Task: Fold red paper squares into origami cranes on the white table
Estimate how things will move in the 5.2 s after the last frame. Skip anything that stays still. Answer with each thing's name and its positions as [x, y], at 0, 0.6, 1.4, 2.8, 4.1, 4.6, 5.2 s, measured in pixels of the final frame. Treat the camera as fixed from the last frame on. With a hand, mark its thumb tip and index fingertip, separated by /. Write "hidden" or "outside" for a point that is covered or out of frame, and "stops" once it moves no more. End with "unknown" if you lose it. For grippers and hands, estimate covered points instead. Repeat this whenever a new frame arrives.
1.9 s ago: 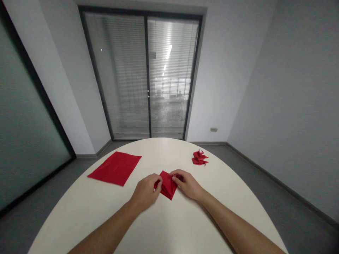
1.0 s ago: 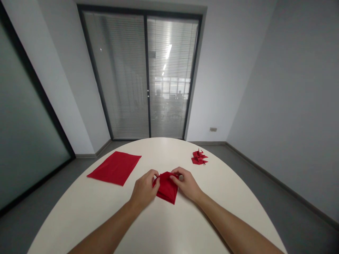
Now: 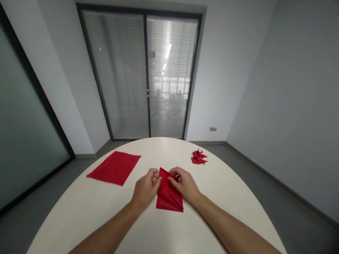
partly folded red origami paper: [168, 191] [167, 192] [166, 195] [164, 183] stops
left hand: [158, 177]/[159, 174] [156, 174]/[156, 176] [154, 173]/[156, 171] [160, 185]/[166, 174] [158, 183]/[161, 171] [161, 182]/[162, 170] [159, 180]/[160, 172]
right hand: [170, 178]/[169, 175] [168, 180]/[166, 175] [166, 194]/[161, 186] [169, 196]/[159, 185] [162, 204]/[162, 180] [165, 198]/[161, 181] [167, 194]/[159, 191]

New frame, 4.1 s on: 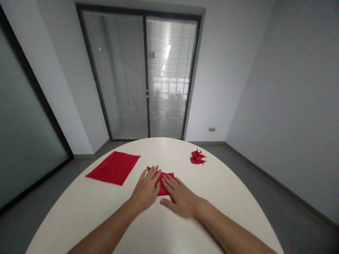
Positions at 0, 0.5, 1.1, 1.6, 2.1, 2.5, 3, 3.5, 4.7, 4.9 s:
partly folded red origami paper: [163, 183] [161, 183] [160, 183] [162, 177] [163, 177] [163, 175] [165, 178] [165, 179] [166, 185] [168, 183]
left hand: [157, 182]/[161, 171] [160, 181]/[161, 170] [159, 180]/[159, 172] [160, 182]/[160, 172] [157, 178]/[156, 179] [155, 175]/[155, 174] [153, 174]/[154, 171] [155, 176]/[158, 172] [162, 191]/[171, 187] [162, 190]/[170, 186]
right hand: [161, 203]/[161, 180] [164, 198]/[160, 181] [166, 194]/[158, 191] [169, 179]/[170, 183] [171, 172]/[171, 177] [170, 173]/[169, 173] [171, 171]/[170, 173] [172, 172]/[171, 176] [166, 190]/[167, 174] [166, 190]/[170, 171]

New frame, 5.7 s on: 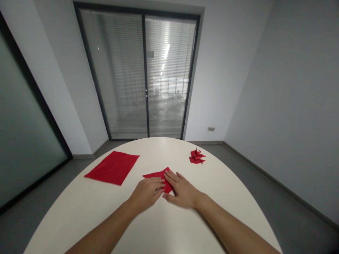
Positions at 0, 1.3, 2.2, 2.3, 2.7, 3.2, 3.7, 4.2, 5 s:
left hand: [162, 189]/[167, 186] [159, 184]/[161, 186] [158, 184]/[162, 187] [158, 184]/[162, 187] [159, 183]/[160, 182] stops
right hand: [164, 197]/[164, 174] [169, 184]/[166, 184] [171, 183]/[163, 181] [170, 183]/[164, 183] [170, 186]/[166, 188] [172, 184]/[165, 186] [175, 180]/[166, 176] stops

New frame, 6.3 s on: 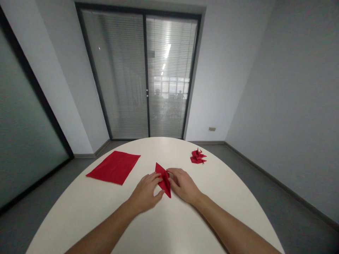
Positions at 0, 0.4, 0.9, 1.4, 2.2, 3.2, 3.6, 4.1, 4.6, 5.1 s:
left hand: [162, 191]/[165, 180] [162, 190]/[166, 181] [163, 192]/[171, 181] [163, 195]/[170, 183] [164, 195]/[169, 183] [162, 190]/[169, 179] [163, 188]/[166, 175] [162, 187]/[166, 176] [158, 189]/[164, 186] [158, 182]/[160, 184]
right hand: [171, 178]/[166, 171] [172, 179]/[166, 176] [170, 186]/[166, 173] [171, 184]/[167, 173] [172, 183]/[169, 180] [170, 186]/[169, 182] [169, 188]/[165, 172] [173, 187]/[167, 178] [175, 187]/[170, 184] [174, 180]/[173, 181]

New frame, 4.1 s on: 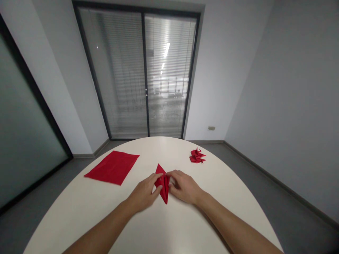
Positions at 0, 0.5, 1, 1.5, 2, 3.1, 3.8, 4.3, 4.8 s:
left hand: [161, 186]/[165, 175] [157, 188]/[163, 185] [157, 181]/[159, 183] [157, 183]/[158, 184] [155, 179]/[155, 181] [153, 179]/[158, 177] [156, 181]/[160, 172] [158, 183]/[163, 177] [156, 182]/[158, 173]
right hand: [172, 186]/[166, 177] [175, 186]/[169, 183] [173, 179]/[172, 180] [174, 175]/[173, 177] [171, 177]/[173, 178] [169, 184]/[167, 181] [168, 186]/[163, 182] [169, 184]/[162, 180] [161, 200]/[159, 177]

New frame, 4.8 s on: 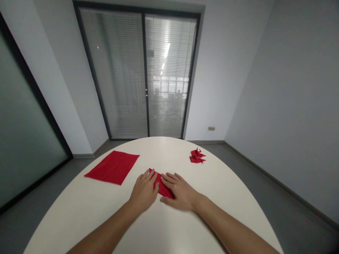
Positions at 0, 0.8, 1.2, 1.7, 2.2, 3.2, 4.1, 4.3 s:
partly folded red origami paper: [163, 186] [162, 179] [163, 180] [163, 179] [163, 180] [164, 182] [162, 180] [163, 177]
left hand: [156, 183]/[158, 174] [160, 185]/[164, 175] [160, 189]/[166, 175] [162, 188]/[160, 173] [162, 191]/[164, 176] [158, 181]/[161, 182] [158, 183]/[165, 177] [163, 187]/[166, 176]
right hand: [161, 201]/[159, 178] [164, 196]/[161, 177] [164, 198]/[162, 175] [163, 197]/[164, 175] [164, 195]/[164, 175] [171, 182]/[169, 184] [162, 200]/[160, 178] [163, 195]/[162, 176]

